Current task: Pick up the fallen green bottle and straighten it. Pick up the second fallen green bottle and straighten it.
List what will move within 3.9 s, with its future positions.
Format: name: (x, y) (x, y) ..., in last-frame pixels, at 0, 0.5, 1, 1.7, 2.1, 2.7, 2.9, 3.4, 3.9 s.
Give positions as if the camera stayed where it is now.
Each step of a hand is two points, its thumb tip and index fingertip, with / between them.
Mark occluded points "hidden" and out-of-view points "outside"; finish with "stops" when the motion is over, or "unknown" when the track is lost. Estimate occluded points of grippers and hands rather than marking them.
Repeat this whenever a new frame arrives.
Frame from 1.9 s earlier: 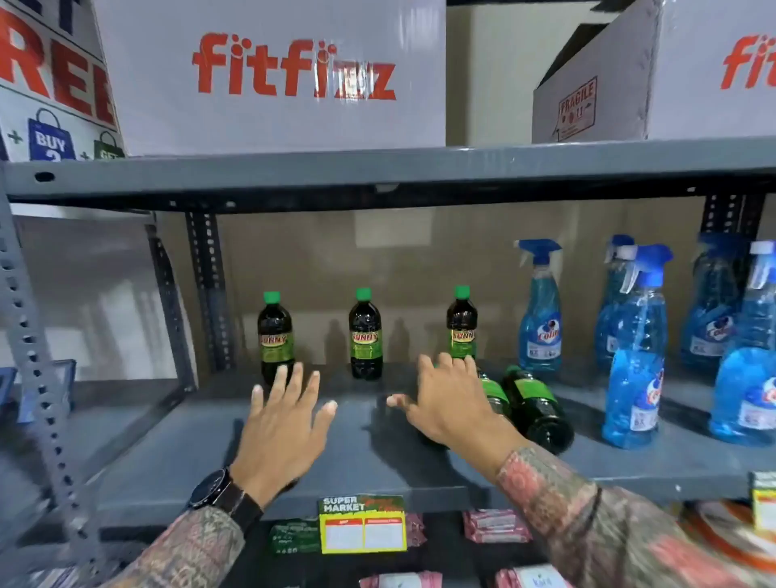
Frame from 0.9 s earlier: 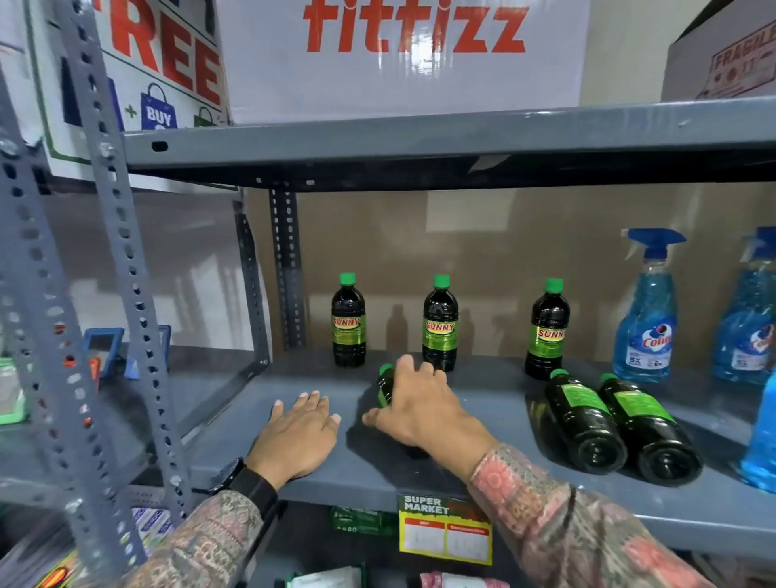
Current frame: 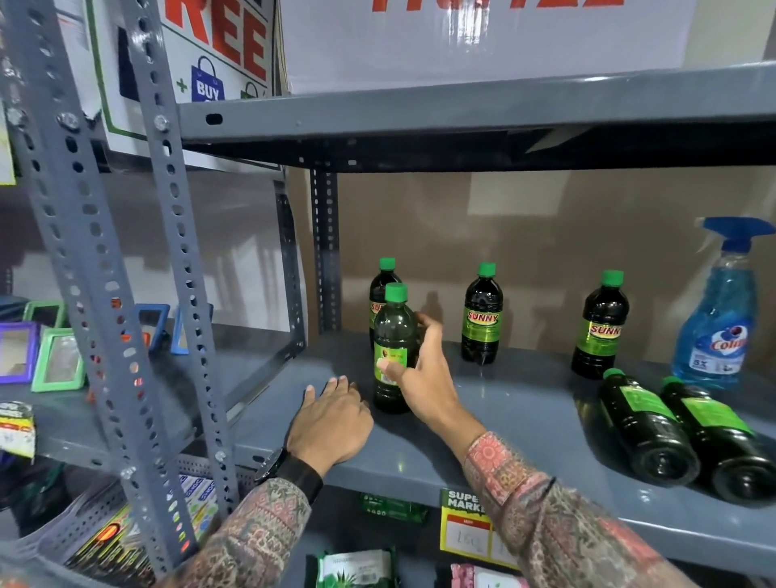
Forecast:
dark green Sunny bottle: (646, 427) (646, 427) (646, 427) (646, 427) (646, 427) (585, 415) (536, 403) (504, 352) (504, 352)
left hand: (359, 400)/(351, 380) (360, 401)/(350, 378) (360, 400)/(351, 379) (359, 396)/(352, 377) (464, 433)/(456, 401) (471, 428)/(453, 398) stops
right hand: (382, 366)/(410, 317) (373, 370)/(412, 330) (372, 376)/(410, 337) (380, 379)/(407, 335) (528, 393)/(552, 358) (548, 415)/(567, 378) (507, 418)/(535, 379) (481, 374)/(516, 327) (485, 383)/(519, 346)

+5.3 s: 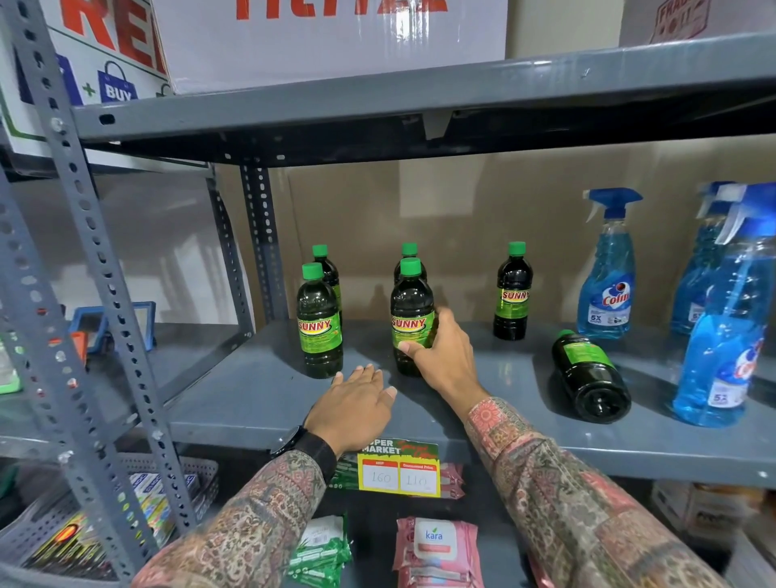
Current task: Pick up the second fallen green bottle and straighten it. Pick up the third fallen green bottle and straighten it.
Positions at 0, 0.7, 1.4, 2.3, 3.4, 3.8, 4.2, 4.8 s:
dark green Sunny bottle: (589, 376) (582, 378) (517, 325) (513, 322) (505, 320) stops
left hand: (389, 388)/(377, 366) (389, 388)/(376, 367) (388, 393)/(375, 372) (390, 388)/(376, 366) (390, 388)/(377, 366) (389, 387)/(377, 366) (353, 365)/(360, 353) (313, 354)/(315, 321)
right hand: (401, 346)/(426, 318) (534, 352)/(576, 324) (491, 328)/(542, 293) (486, 337)/(538, 303) (480, 344)/(525, 312) (488, 351)/(508, 317) (514, 348)/(530, 325) (320, 369)/(338, 322)

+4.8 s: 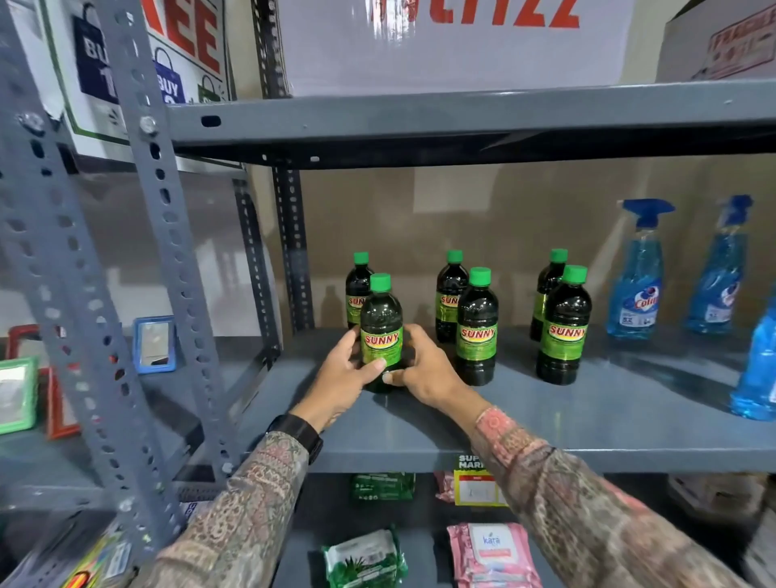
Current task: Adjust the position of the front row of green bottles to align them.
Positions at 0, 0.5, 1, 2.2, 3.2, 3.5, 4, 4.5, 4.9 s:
dark green Sunny bottle: (381, 335) (383, 355) (384, 357) (384, 357) (384, 357) (384, 357) (384, 357) (384, 357) (373, 356)
dark green Sunny bottle: (477, 329) (477, 329) (477, 329) (497, 352) stops
dark green Sunny bottle: (564, 327) (564, 327) (564, 327) (564, 327) (565, 326) (590, 340) (610, 349) stops
left hand: (381, 369)/(376, 333) (381, 391)/(372, 346) (424, 406)/(429, 384) (499, 385)/(498, 342) (570, 357)/(562, 318) (598, 371)/(575, 323) (619, 387)/(571, 337) (365, 379)/(360, 350) (367, 373)/(358, 333)
right hand: (387, 384)/(397, 333) (385, 404)/(396, 346) (476, 398)/(482, 351) (492, 406)/(500, 350) (573, 376)/(565, 331) (597, 388)/(588, 339) (620, 400)/(632, 341) (437, 409)/(439, 366) (378, 390)/(389, 350)

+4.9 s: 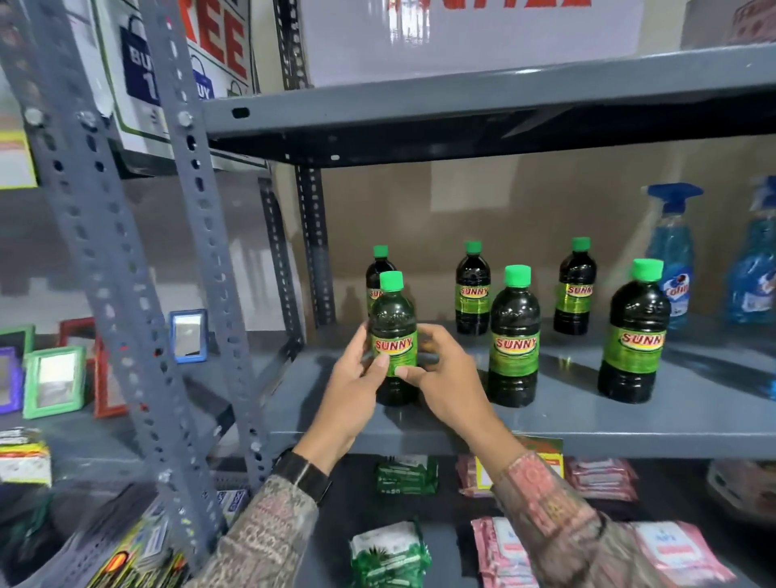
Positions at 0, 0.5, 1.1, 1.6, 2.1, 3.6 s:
dark green Sunny bottle: (393, 341) (378, 341) stops
dark green Sunny bottle: (634, 333) (634, 333) (634, 333) (634, 333) (634, 333) (651, 330)
left hand: (387, 357)/(378, 319) (348, 333)/(382, 328) (439, 374)/(448, 358) (496, 345)/(513, 317) (505, 344)/(518, 322) (649, 342)/(654, 312)
right hand: (398, 373)/(408, 335) (389, 337)/(386, 316) (518, 366)/(523, 344) (516, 358)/(523, 332) (524, 348)/(525, 318) (673, 339)/(658, 307)

